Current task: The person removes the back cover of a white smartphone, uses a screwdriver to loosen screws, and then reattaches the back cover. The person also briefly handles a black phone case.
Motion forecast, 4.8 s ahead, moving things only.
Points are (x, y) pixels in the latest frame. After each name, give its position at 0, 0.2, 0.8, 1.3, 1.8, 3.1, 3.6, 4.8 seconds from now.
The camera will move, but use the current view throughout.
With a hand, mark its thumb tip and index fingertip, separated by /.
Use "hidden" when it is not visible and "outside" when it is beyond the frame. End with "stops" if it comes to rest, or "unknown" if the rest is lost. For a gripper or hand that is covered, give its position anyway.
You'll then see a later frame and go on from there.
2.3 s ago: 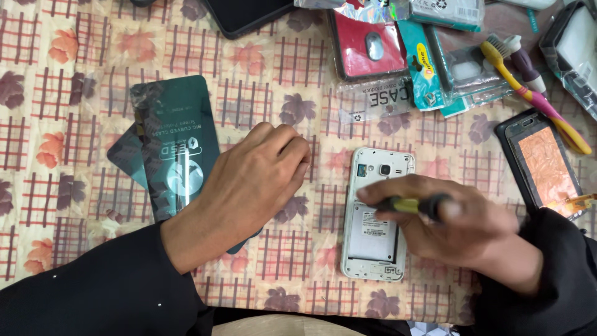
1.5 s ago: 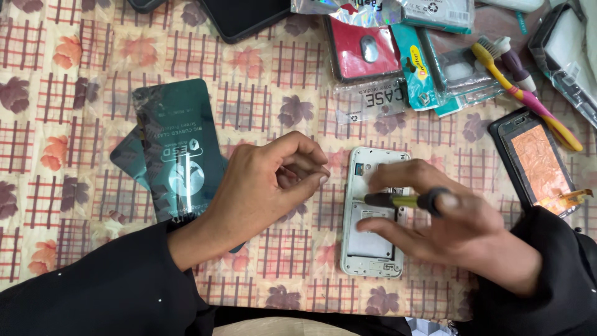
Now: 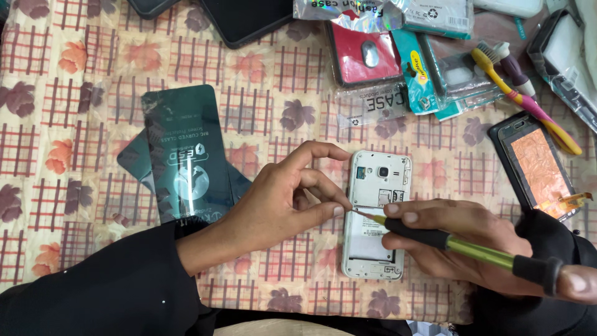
green and black screwdriver: (457, 245) (455, 247) (453, 247) (461, 274) (475, 260) (473, 293) (468, 307) (481, 163)
left hand: (339, 209)/(347, 155) (340, 210)/(347, 159) (341, 213)/(349, 164) (340, 198)/(336, 137) (338, 223)/(336, 210) (362, 248)/(359, 238) (361, 251)/(359, 241) (343, 264)/(359, 255)
right hand: (398, 248)/(414, 211) (396, 254)/(412, 217) (413, 256)/(410, 223) (417, 275)/(423, 251) (439, 273)/(435, 242) (435, 286)/(448, 268) (440, 304)/(449, 292) (466, 189)/(490, 145)

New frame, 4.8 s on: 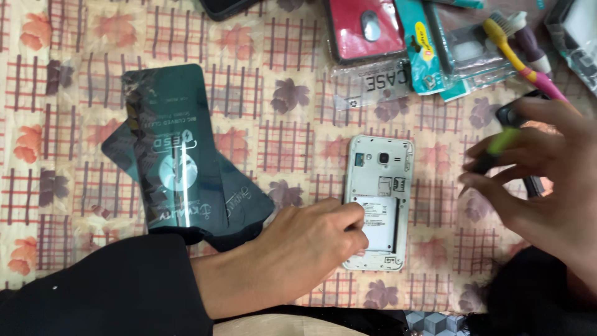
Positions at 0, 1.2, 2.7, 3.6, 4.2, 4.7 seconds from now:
green and black screwdriver: (494, 151) (470, 160) stops
purple and white screwdriver: (529, 44) (563, 31) (542, 267) (494, 327) (495, 319) (515, 325)
white smartphone: (378, 203) (374, 223) (375, 228) stops
left hand: (342, 254)/(358, 245) (347, 255)/(335, 258) (394, 246)/(387, 225) (395, 242)/(389, 221) (393, 245)/(400, 210) (387, 229)/(390, 207)
right hand: (472, 177)/(501, 130) (563, 54)/(570, 38) (570, 273)/(554, 246) (491, 329)/(496, 324) (497, 326)/(513, 318) (506, 325)/(506, 297)

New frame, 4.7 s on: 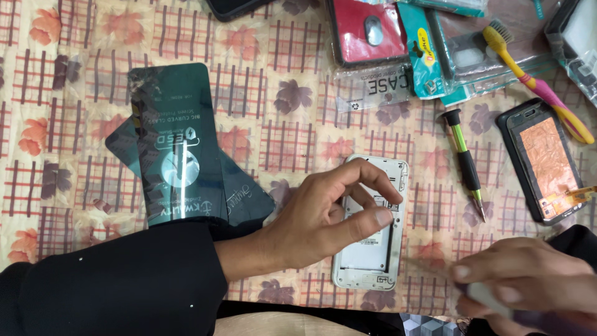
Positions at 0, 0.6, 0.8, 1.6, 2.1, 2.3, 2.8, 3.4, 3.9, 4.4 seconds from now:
purple and white screwdriver: (508, 308) (438, 323) (433, 324) (408, 330) (403, 321) (430, 307) (403, 332) (408, 317) (402, 327) (515, 244)
left hand: (386, 221)/(388, 200) (391, 218)/(391, 198) (391, 216)/(392, 197) (319, 300)/(329, 282) (322, 278)/(317, 273) (335, 269)/(326, 260) (380, 231)/(383, 214) (377, 227)/(380, 211) (378, 225)/(381, 208) (379, 247)/(388, 219)
right hand: (499, 314)/(499, 286) (470, 327)/(424, 303) (455, 325)/(424, 306) (413, 325)/(401, 313) (420, 317)/(405, 302) (407, 313)/(394, 284) (432, 334)/(413, 319) (456, 330)/(368, 300) (393, 314)/(381, 291) (474, 258)/(474, 236)

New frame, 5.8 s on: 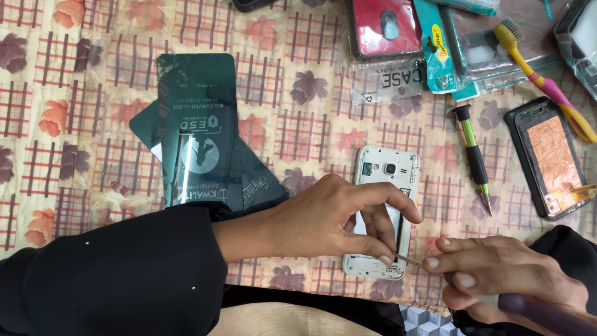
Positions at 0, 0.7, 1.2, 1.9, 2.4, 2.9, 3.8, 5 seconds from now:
purple and white screwdriver: (504, 301) (468, 312) (432, 315) (407, 317) (382, 322) (399, 324) (388, 316) hidden
left hand: (392, 257)/(411, 222) (398, 216)/(400, 179) (393, 194)/(391, 145) (390, 188)/(393, 146) (334, 95)/(329, 49) (317, 152)/(316, 145) (308, 141)/(331, 124) (356, 198)/(358, 180)
right hand: (453, 296)/(473, 274) (434, 306)/(432, 284) (435, 321)/(396, 293) (397, 324)/(389, 285) outside/(377, 320) (427, 331)/(385, 306) (383, 317)/(381, 293) (386, 330)/(353, 330)

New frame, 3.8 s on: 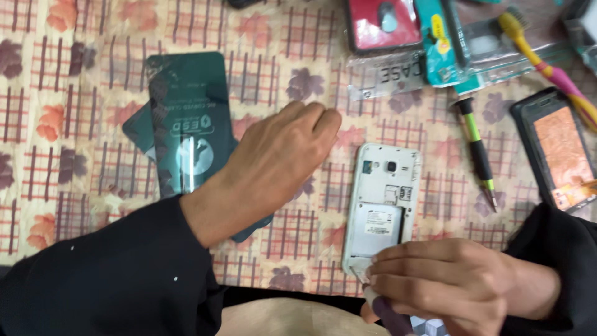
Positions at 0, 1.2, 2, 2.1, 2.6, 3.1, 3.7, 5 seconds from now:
purple and white screwdriver: (385, 310) hidden (489, 239) (476, 236) (461, 234) (443, 245) (427, 204) (488, 174)
left hand: (305, 140)/(326, 122) (354, 194)/(356, 177) (365, 231)/(392, 185) (366, 231)/(393, 179) (364, 233)/(389, 183) (360, 233)/(389, 187) (354, 169)/(359, 131) (345, 168)/(349, 126)
right hand: (380, 311)/(378, 288) (385, 326)/(350, 325) (570, 256)/(444, 239) (536, 238)/(437, 234) (536, 243)/(423, 231) (519, 267)/(406, 242) (455, 211)/(397, 205) (462, 195)/(458, 158)

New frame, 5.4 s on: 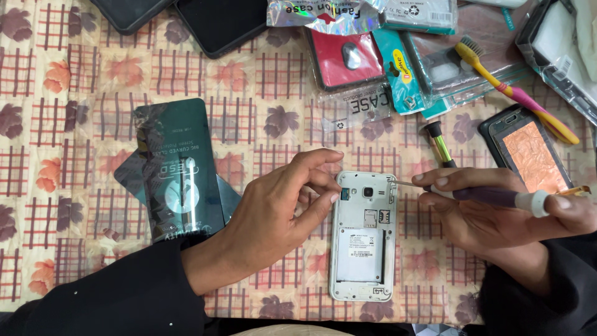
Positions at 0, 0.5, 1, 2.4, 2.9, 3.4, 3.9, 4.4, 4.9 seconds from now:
purple and white screwdriver: (476, 194) (481, 194) (479, 190) (427, 169) (435, 167) (432, 169) (435, 183) (439, 173) (435, 183)
left hand: (335, 197)/(337, 157) (338, 197)/(338, 155) (339, 199)/(338, 156) (366, 261)/(369, 216) (369, 313)/(392, 276) (373, 305)/(385, 258) (375, 311)/(390, 256) (336, 307)/(370, 189) (343, 310)/(375, 189)
right hand: (521, 198)/(452, 199) (444, 207)/(435, 199) (451, 207)/(448, 180) (402, 187)/(450, 172) (409, 183)/(472, 151) (422, 192)/(462, 171) (416, 189)/(475, 179) (415, 206)/(487, 174) (422, 191)/(475, 179)

